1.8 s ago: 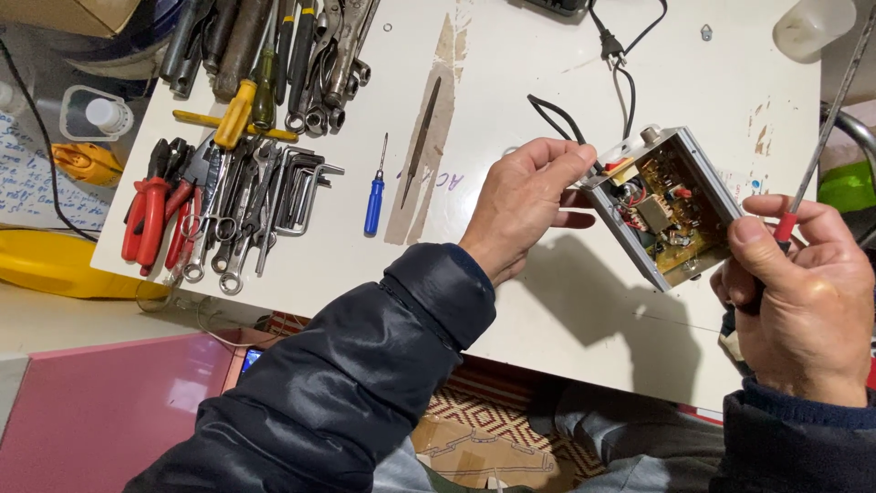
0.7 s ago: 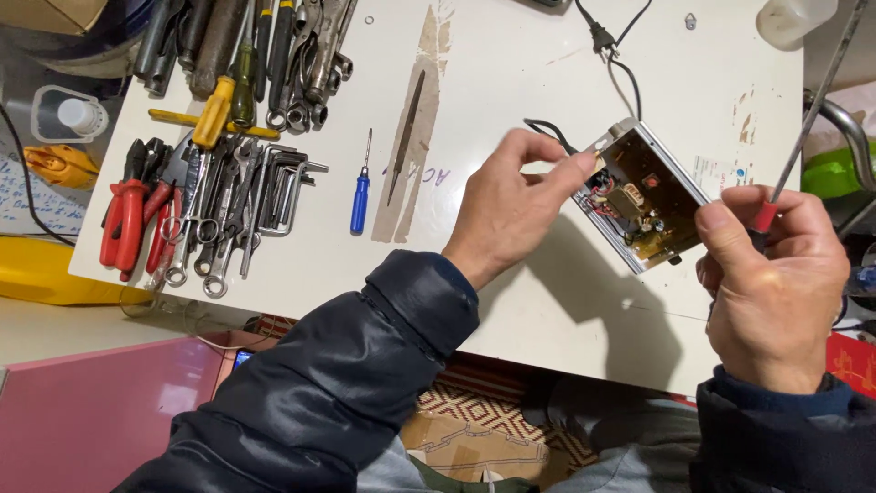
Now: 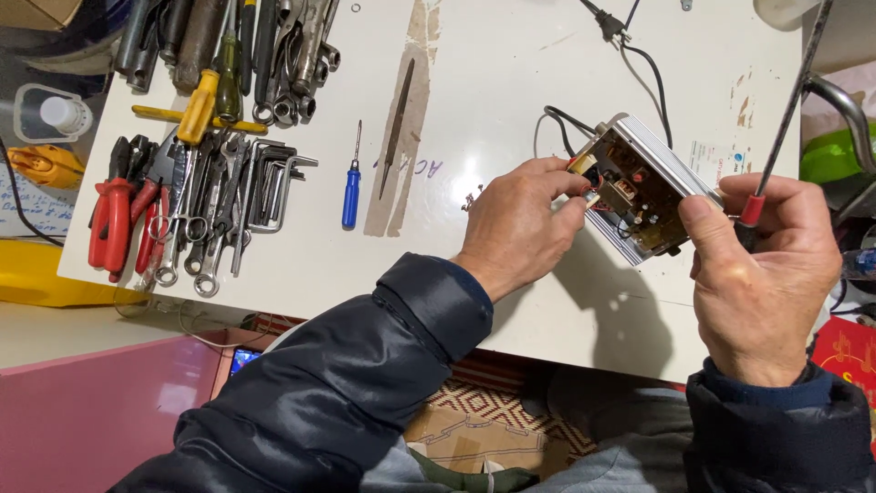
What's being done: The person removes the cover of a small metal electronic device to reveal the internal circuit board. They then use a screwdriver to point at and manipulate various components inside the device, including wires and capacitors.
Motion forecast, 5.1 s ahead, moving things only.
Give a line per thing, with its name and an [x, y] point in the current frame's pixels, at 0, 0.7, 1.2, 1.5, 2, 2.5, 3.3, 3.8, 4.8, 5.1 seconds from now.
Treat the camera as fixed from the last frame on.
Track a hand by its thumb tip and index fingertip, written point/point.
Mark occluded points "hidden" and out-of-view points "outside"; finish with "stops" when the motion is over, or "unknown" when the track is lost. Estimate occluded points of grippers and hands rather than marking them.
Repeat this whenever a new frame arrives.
small open metal electronic device with power cord: [638, 189] [642, 191] [647, 191] [645, 189] [653, 188] [645, 187] [652, 194] [652, 194] [637, 220] [651, 224]
long screwdriver with red and black handle: [768, 167] [776, 169] [780, 169] [774, 170] [806, 172] [801, 173] [798, 180] [795, 180] [779, 179] [806, 187]
left hand: [580, 200]/[587, 188] [576, 197]/[583, 198] [592, 197]/[593, 197] [585, 195]/[584, 202] [609, 187]/[585, 171] [589, 165]/[587, 150] [597, 175]/[590, 163] [596, 175]/[592, 160] [605, 185]/[593, 158] [631, 207]/[603, 174]
right hand: [693, 195]/[730, 189] [702, 197]/[739, 188] [703, 197]/[743, 190] [701, 199]/[741, 187] [727, 192]/[766, 193] [722, 191]/[760, 192] [716, 198]/[759, 197] [716, 199]/[758, 195] [718, 212]/[717, 202] [747, 222]/[746, 207]

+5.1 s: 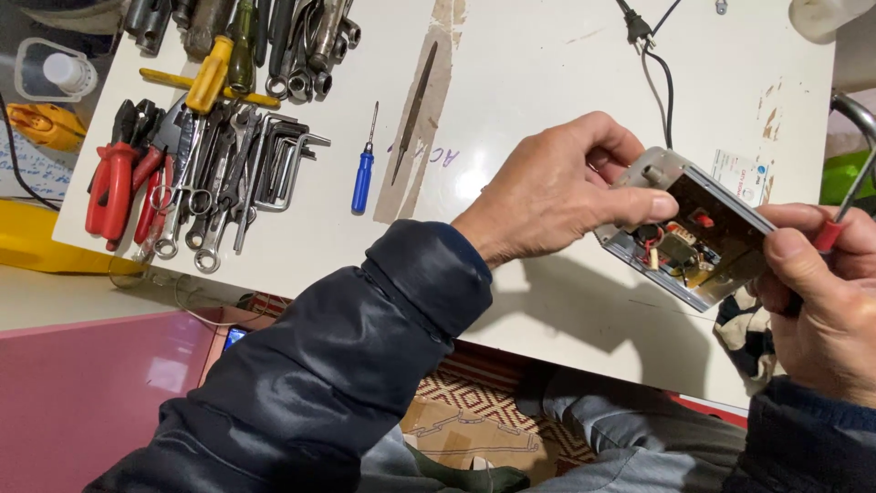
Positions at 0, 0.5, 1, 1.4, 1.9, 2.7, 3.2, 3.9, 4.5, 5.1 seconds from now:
small open metal electronic device with power cord: [682, 229] [687, 230] [666, 239] [650, 251] [648, 247] [654, 249] [654, 248] [661, 235] [671, 224] [671, 218]
long screwdriver with red and black handle: [847, 201] [855, 200] [817, 193] [786, 195] [792, 200] [790, 198] [777, 193] [806, 192] [823, 190] [808, 186]
left hand: [671, 208]/[638, 173] [672, 214]/[645, 173] [629, 181]/[635, 175] [613, 172]/[603, 181] [593, 182]/[597, 192] [596, 182]/[595, 192] [596, 179]/[594, 192] [601, 166]/[605, 170] [602, 173]/[597, 185] [614, 171]/[616, 183]
right hand: [780, 234]/[779, 218] [788, 233]/[789, 222] [759, 231]/[752, 219] [730, 234]/[730, 217] [729, 220]/[735, 221] [732, 219]/[742, 225] [732, 216]/[740, 234] [745, 212]/[758, 224] [767, 210]/[773, 215] [766, 210]/[763, 212]

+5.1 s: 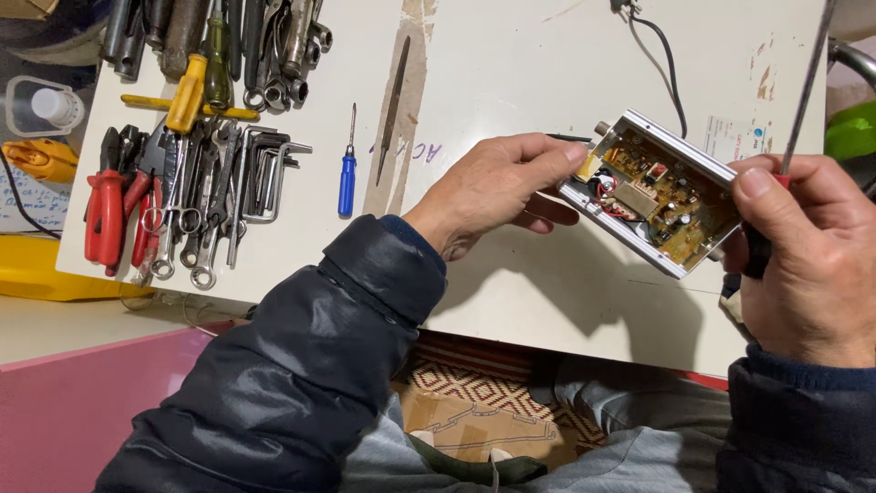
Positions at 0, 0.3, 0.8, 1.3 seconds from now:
small open metal electronic device with power cord: [650, 193] [635, 194] [662, 206] [623, 225]
long screwdriver with red and black handle: [791, 145] [752, 142] [758, 156] [692, 176]
left hand: [583, 150]/[592, 162] [574, 157]/[577, 163] [485, 231]/[468, 198] [511, 214]/[477, 191]
right hand: [749, 175]/[748, 177] [720, 180]/[719, 176] [735, 189]/[737, 195] [680, 209]/[679, 212]

